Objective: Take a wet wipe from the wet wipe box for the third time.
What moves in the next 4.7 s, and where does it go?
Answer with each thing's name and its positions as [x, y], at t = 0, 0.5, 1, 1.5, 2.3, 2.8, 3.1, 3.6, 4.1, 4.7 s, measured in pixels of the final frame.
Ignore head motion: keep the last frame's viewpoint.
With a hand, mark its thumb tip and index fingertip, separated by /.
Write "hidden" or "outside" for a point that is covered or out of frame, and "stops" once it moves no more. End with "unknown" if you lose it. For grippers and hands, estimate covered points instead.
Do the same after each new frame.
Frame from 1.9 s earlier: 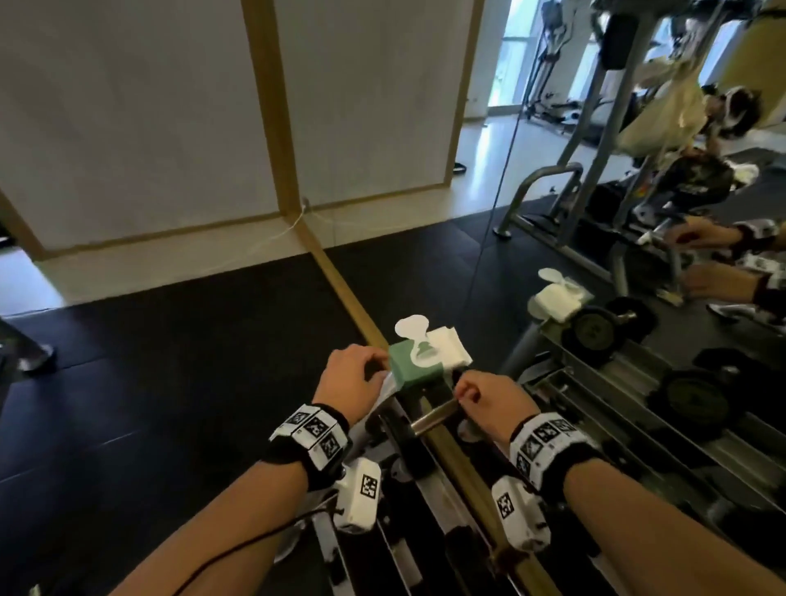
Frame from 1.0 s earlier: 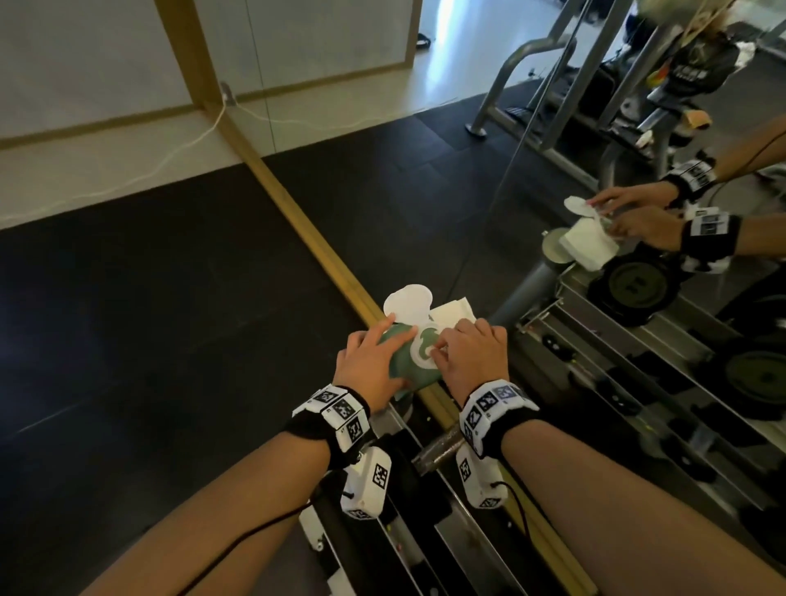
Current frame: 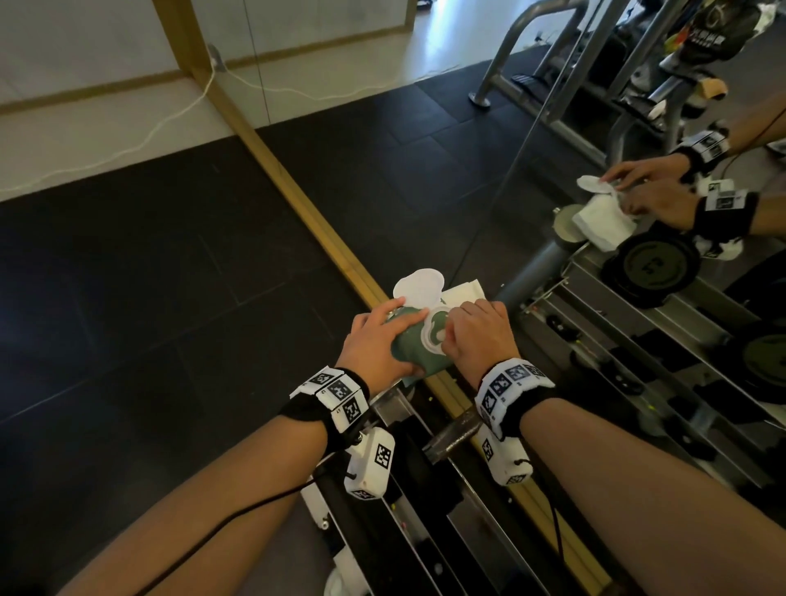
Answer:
white wet wipe: hidden hidden hidden [459, 329] outside hidden hidden hidden hidden hidden
left hand: [422, 374]/[425, 310] [421, 372]/[424, 310] [424, 361]/[433, 305] [424, 364]/[435, 308] outside unknown
right hand: [445, 330]/[449, 330] [441, 332]/[446, 333] [442, 333]/[449, 335] [456, 334]/[460, 330] outside unknown

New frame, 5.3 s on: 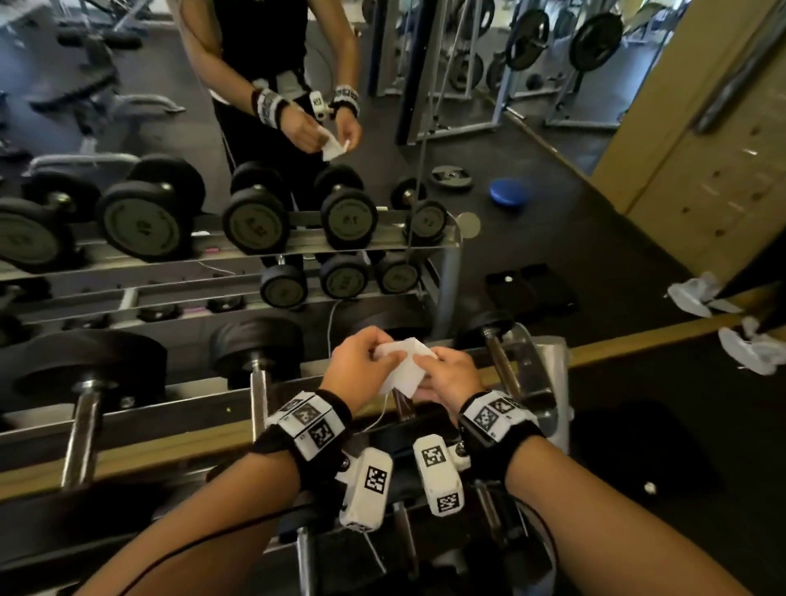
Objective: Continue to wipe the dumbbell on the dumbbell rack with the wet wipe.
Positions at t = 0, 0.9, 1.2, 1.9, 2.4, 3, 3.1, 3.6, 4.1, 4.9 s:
white wet wipe: [404, 366] [416, 350] [398, 356] [409, 359] [398, 371] [392, 365] [392, 371] [431, 406] [431, 379] [414, 375]
left hand: [400, 352]/[393, 353] [425, 427]/[385, 411] [422, 429]/[392, 421] stops
right hand: [413, 358]/[410, 361] [420, 341]/[412, 342] [399, 351]/[391, 351] [414, 354]/[401, 355] [418, 374]/[389, 374] [410, 367]/[385, 361] [410, 383]/[385, 377] [429, 404]/[421, 411] [438, 364]/[416, 361] [404, 362]/[398, 358]

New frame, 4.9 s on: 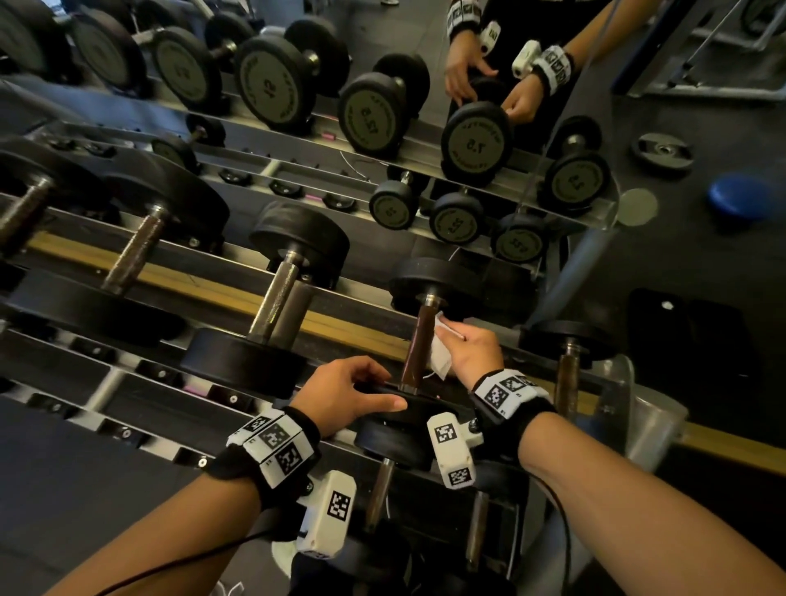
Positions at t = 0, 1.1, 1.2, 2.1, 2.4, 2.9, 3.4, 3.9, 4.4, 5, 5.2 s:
white wet wipe: [442, 348] [434, 372] [440, 379] [446, 373] [451, 339] [460, 349] [438, 365] [443, 375] [434, 355] [432, 357] [434, 372]
right hand: [437, 327]/[435, 320] [434, 372]/[417, 357] [441, 369]/[422, 358] [452, 366]/[433, 361] [454, 332]/[443, 320] [464, 339]/[459, 335] [432, 340]/[434, 334] [450, 367]/[437, 345] [437, 359]/[441, 323] [435, 362]/[435, 329] [436, 377]/[441, 333]

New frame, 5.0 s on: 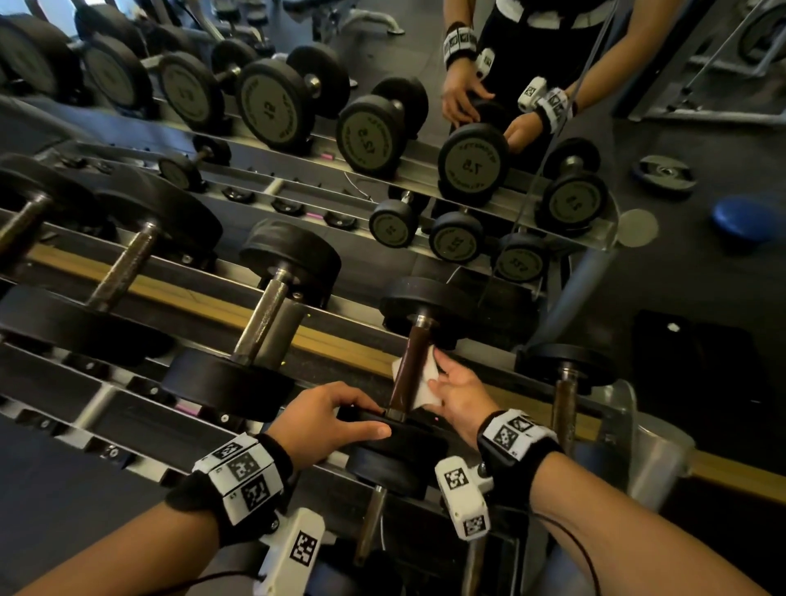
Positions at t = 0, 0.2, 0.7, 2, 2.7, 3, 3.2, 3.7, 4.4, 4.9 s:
white wet wipe: [424, 380] [425, 396] [416, 372] [437, 371] [375, 357] [386, 329] [402, 343] [389, 380] [382, 391] [405, 355]
left hand: [385, 436]/[381, 415] [385, 434]/[381, 412] [386, 434]/[382, 413] [405, 414]/[393, 374] [365, 344]/[379, 346] [395, 322]/[405, 326] [407, 340]/[420, 335] [397, 377]/[414, 378] [389, 391]/[400, 395] [391, 361]/[415, 361]
right hand: [426, 385]/[427, 350] [427, 401]/[433, 355] [421, 380]/[429, 344] [464, 387]/[464, 363] [414, 420]/[427, 389] [412, 434]/[413, 403] [414, 430]/[402, 413] stops

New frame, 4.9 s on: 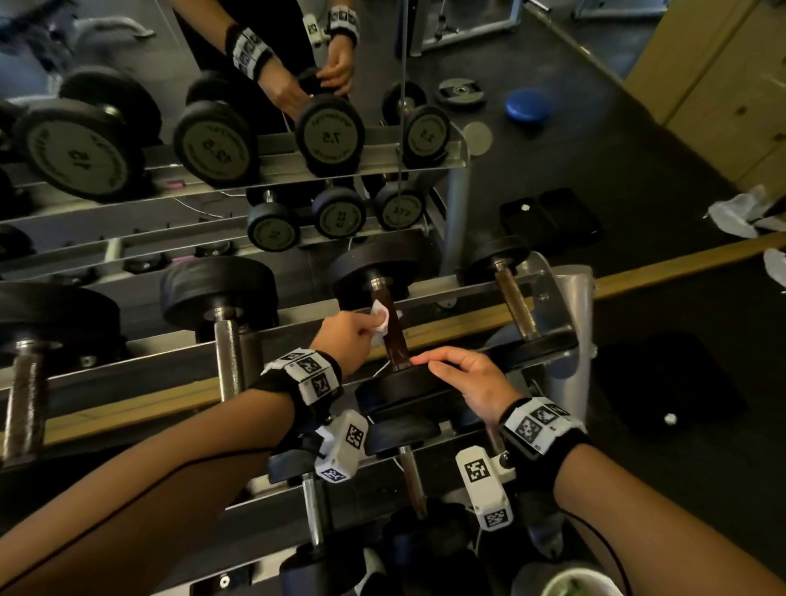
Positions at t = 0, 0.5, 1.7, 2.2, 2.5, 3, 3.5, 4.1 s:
white wet wipe: [379, 318] [387, 366] [364, 319] [392, 331] [391, 359] [386, 316] [371, 372] [369, 336]
left hand: [371, 329]/[390, 319] [385, 371]/[397, 370] [341, 311]/[363, 298] [383, 351]/[409, 339] [387, 364]/[402, 364] [376, 328]/[399, 324] [364, 369]/[379, 367] [357, 322]/[375, 325]

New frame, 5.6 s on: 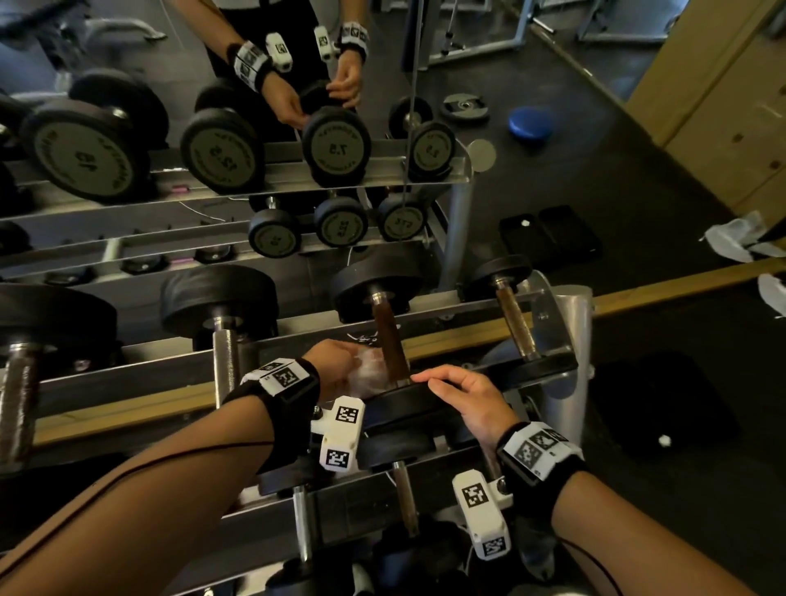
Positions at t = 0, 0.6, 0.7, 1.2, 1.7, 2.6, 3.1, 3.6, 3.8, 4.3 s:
white wet wipe: [367, 370] [373, 374] [366, 373] [373, 341] [386, 377] [377, 321] [384, 368] [444, 326] [522, 319] [555, 322]
left hand: [355, 369]/[377, 361] [368, 376]/[389, 362] [358, 372]/[380, 360] [377, 332]/[390, 326] [372, 382]/[394, 374] [380, 330]/[391, 320] [390, 371]/[400, 366] [429, 318]/[448, 312] [513, 306]/[530, 296] [550, 318]/[547, 318]
right hand: [431, 382]/[416, 378] [430, 383]/[415, 378] [430, 383]/[415, 377] [431, 383]/[415, 379] [430, 384]/[416, 380] [430, 383]/[415, 379] [428, 382]/[413, 381] [487, 340]/[477, 326] [535, 317]/[523, 305] [559, 311]/[555, 311]

